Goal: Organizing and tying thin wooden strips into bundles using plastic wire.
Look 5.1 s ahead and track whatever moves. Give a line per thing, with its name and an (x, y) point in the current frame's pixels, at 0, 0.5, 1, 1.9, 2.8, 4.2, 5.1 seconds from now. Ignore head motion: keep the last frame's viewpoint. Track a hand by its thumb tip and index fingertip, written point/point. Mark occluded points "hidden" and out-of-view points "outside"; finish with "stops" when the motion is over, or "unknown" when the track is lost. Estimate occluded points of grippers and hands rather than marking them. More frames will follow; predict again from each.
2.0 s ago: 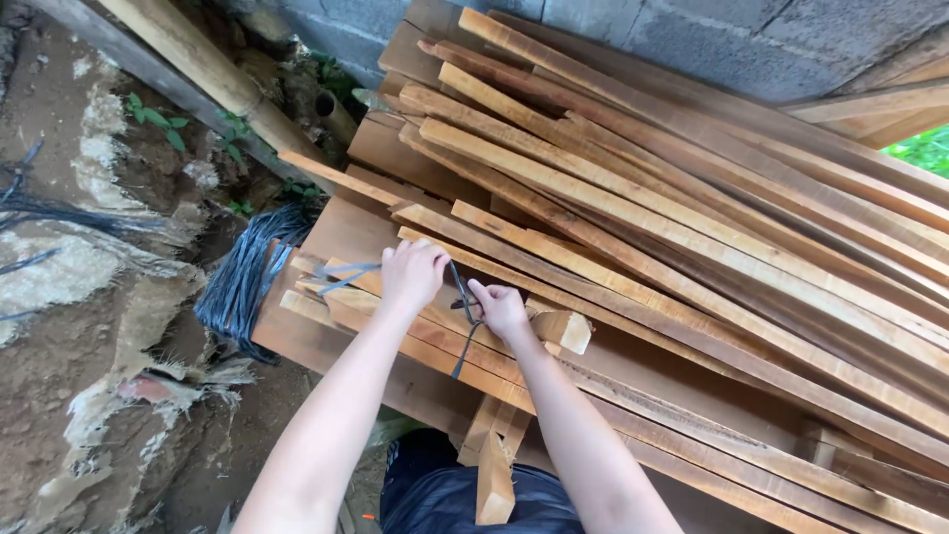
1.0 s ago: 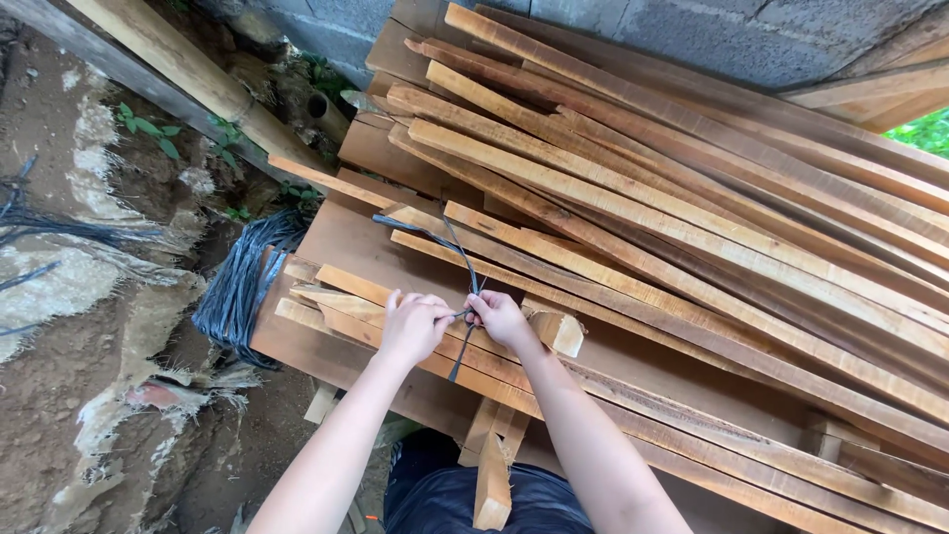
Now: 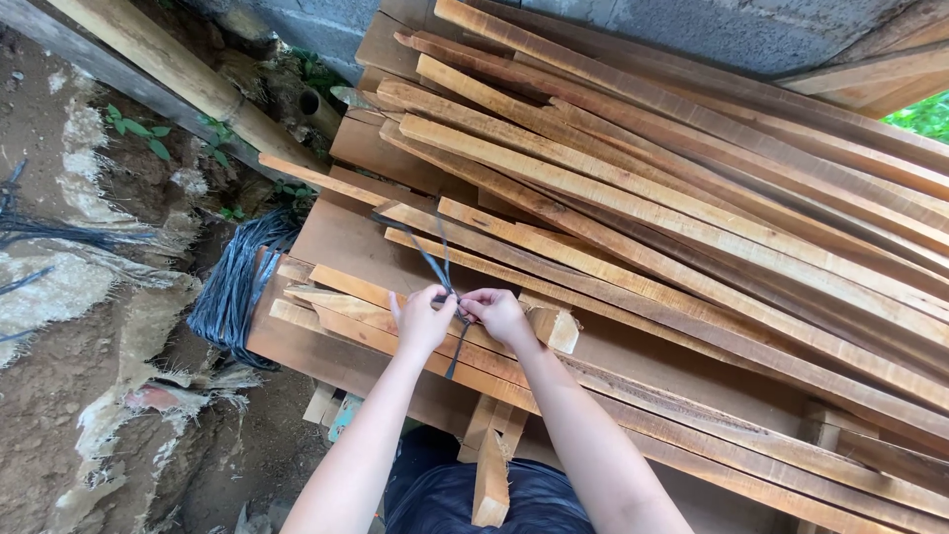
dark plastic tie strand: (454, 300) (456, 299) (469, 303) (469, 299) (458, 308) (457, 321) (464, 315)
left hand: (457, 298)/(451, 296) (458, 280)/(453, 285) (452, 311)/(456, 308) (464, 313)/(460, 309) (460, 315)/(461, 316) (439, 299)/(437, 297) (456, 285)/(457, 286)
right hand: (463, 304)/(460, 299) (461, 294)/(458, 309) (465, 297)/(463, 307) (467, 292)/(463, 304) (475, 318)/(470, 321) (471, 339)/(464, 340) (471, 332)/(471, 339)

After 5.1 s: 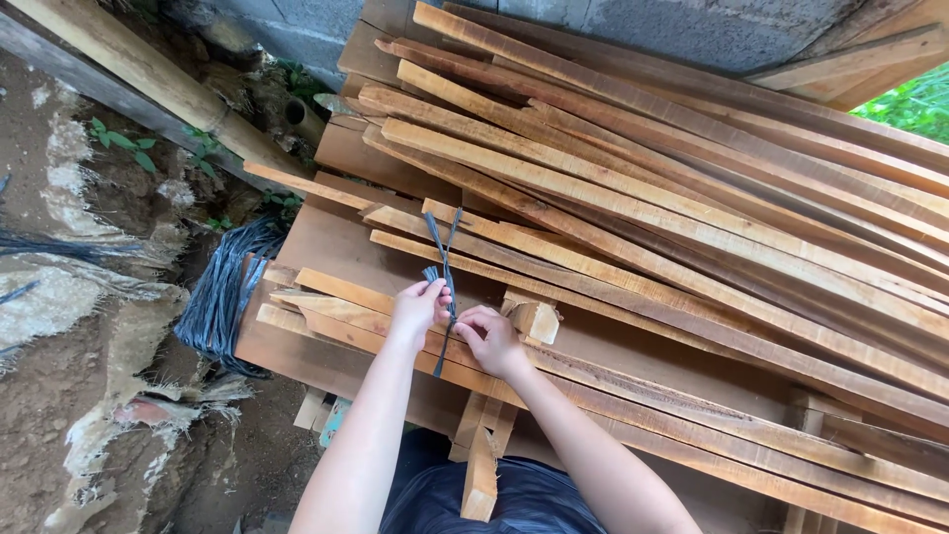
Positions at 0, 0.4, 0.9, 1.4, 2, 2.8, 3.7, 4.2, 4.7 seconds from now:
dark plastic tie strand: (451, 311) (451, 311) (450, 318) (450, 318) (439, 329) stops
bundle of thin wooden strips: (608, 399) (608, 399) (608, 399) (608, 399) (611, 409) (626, 418) (617, 396) (628, 382) (628, 382)
left hand: (442, 282)/(443, 283) (444, 280)/(451, 284) (439, 279)/(445, 280) (436, 276)/(442, 273) (456, 363)/(446, 375) (436, 350)/(437, 365) (416, 344)/(414, 360) (287, 345)/(283, 338) (222, 331)/(217, 329)
right hand: (458, 326)/(458, 333) (458, 326)/(457, 336) (449, 347)/(463, 351) (451, 354)/(457, 337) (413, 330)/(447, 336) (413, 322)/(447, 325) (412, 339)/(444, 313) (267, 340)/(270, 324) (207, 349)/(221, 340)

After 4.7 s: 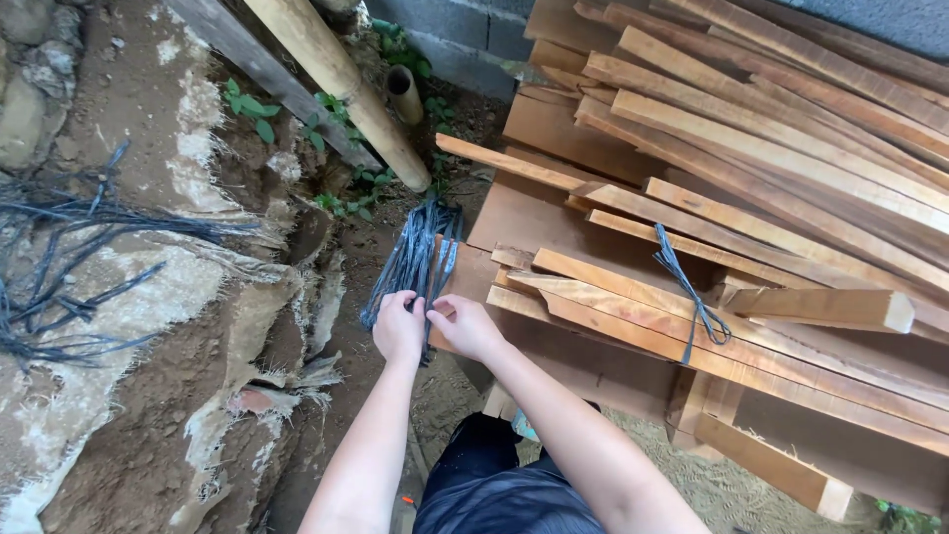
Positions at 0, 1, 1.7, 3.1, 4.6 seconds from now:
dark plastic tie strand: (426, 297) (459, 280) (675, 316) (867, 422) outside
bundle of thin wooden strips: (786, 363) (786, 363) (786, 363) (786, 363) (785, 405)
left hand: (423, 303)/(416, 301) (448, 339)/(450, 337) (641, 343)/(636, 336) (709, 379)/(676, 340) outside/(948, 415)
right hand: (430, 318)/(434, 310) (454, 253)/(451, 258) (680, 336)/(685, 353) (866, 425)/(840, 413) outside

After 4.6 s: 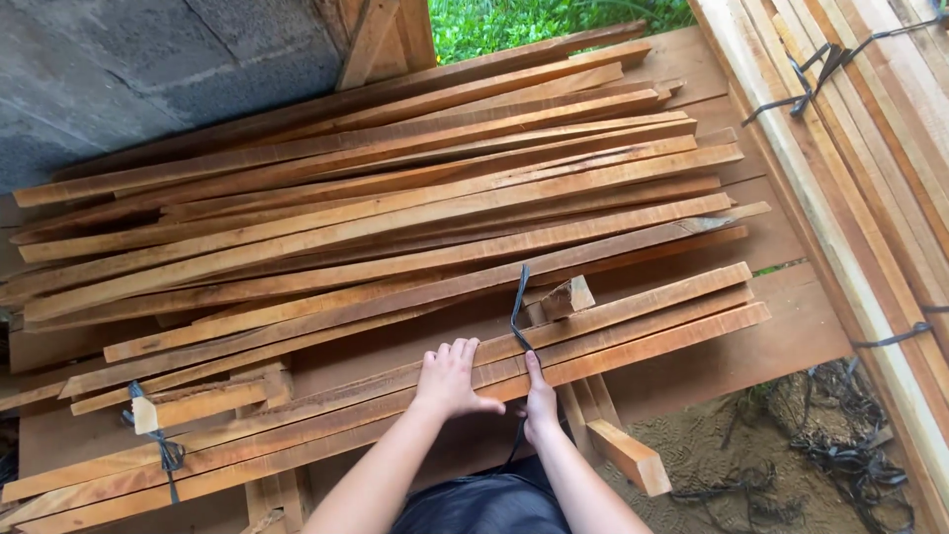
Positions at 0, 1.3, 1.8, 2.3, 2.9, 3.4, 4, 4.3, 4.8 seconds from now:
dark plastic tie strand: (525, 344) (527, 339) (527, 339) (532, 356) (523, 406) (543, 454) (538, 468) (533, 433) (520, 418)
left hand: (502, 413)/(469, 336) (508, 404)/(487, 327) (512, 398)/(488, 332) (479, 396)/(487, 329) (485, 398)/(487, 331) (486, 400)/(490, 330) (487, 401)/(490, 332) (489, 401)/(491, 332) (502, 375)/(490, 330)
right hand: (533, 355)/(515, 375) (535, 347)/(514, 372) (533, 348)/(517, 376) (522, 364)/(531, 395) (523, 427)/(520, 426) (549, 473)/(559, 476) (520, 417)/(528, 424) (530, 398)/(535, 393) (523, 399)/(532, 401)

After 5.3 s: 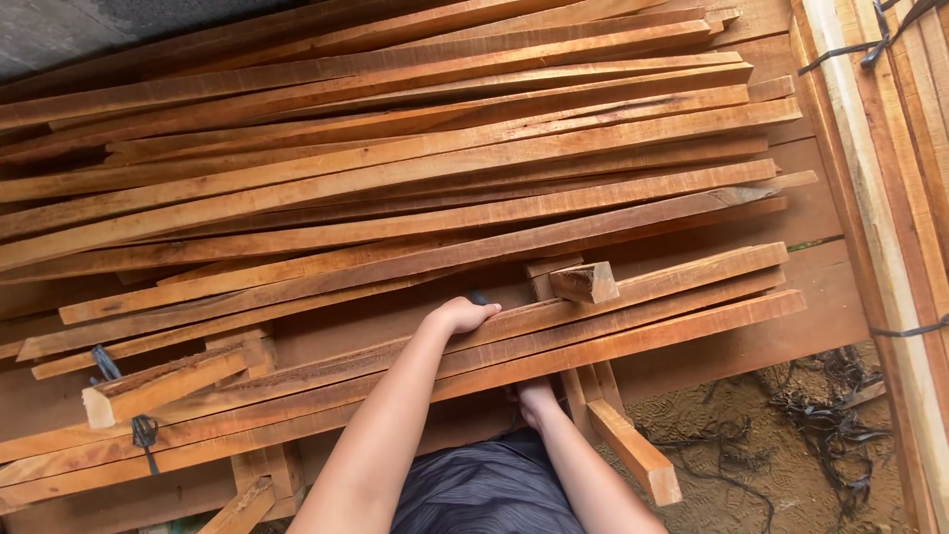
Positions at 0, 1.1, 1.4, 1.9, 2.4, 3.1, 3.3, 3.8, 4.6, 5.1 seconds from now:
dark plastic tie strand: (479, 300) (490, 293) (503, 391) (487, 302) (516, 330) (504, 297) (494, 284) (490, 284) (500, 305) (500, 304)
left hand: (500, 315)/(478, 317) (497, 295)/(502, 298) (503, 297)/(498, 300) (489, 263)/(494, 281) (480, 267)/(490, 294) (497, 257)/(504, 286) (504, 268)/(492, 288) (500, 281)/(486, 259) (485, 279)/(494, 296) (492, 294)/(491, 308)
right hand: (518, 361)/(519, 361) (506, 386)/(500, 393) (505, 381)/(499, 392) (511, 394)/(491, 380) (507, 285)/(508, 308) (512, 319)/(505, 319) (512, 307)/(508, 302) (502, 290)/(502, 306) (508, 291)/(498, 297) (510, 285)/(500, 293)

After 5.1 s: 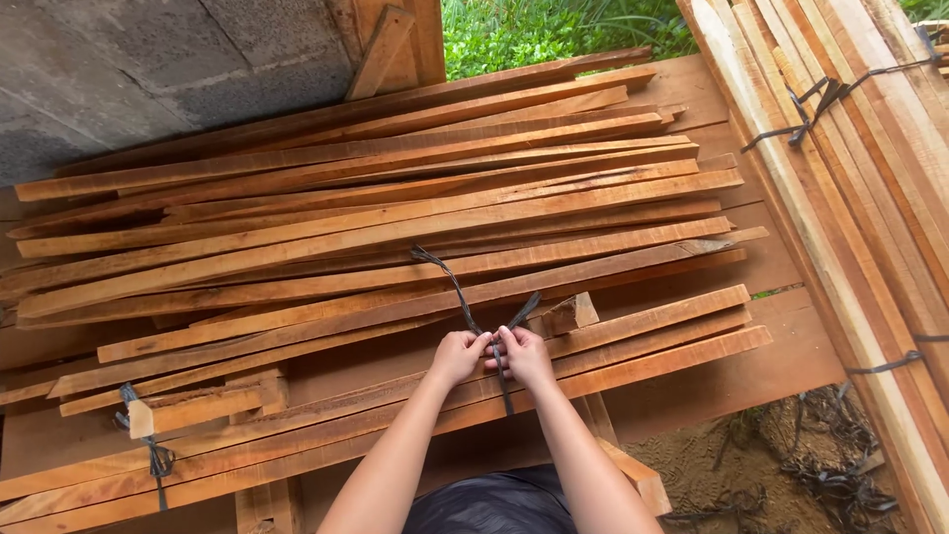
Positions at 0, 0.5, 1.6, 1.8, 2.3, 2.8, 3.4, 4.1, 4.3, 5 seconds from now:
left hand: (486, 338)/(485, 352) (491, 343)/(490, 346) (495, 337)/(493, 344) (487, 327)/(492, 342) (474, 315)/(485, 339) (479, 308)/(490, 327) (487, 420)/(480, 349) (499, 341)/(500, 355) (498, 335)/(503, 348) (492, 324)/(500, 341)
right hand: (502, 329)/(493, 337) (488, 356)/(499, 343) (499, 358)/(497, 350) (505, 351)/(489, 342) (496, 377)/(493, 368) (503, 373)/(494, 364) (505, 371)/(501, 370) (506, 371)/(500, 366) (506, 371)/(499, 372) (500, 381)/(495, 378)

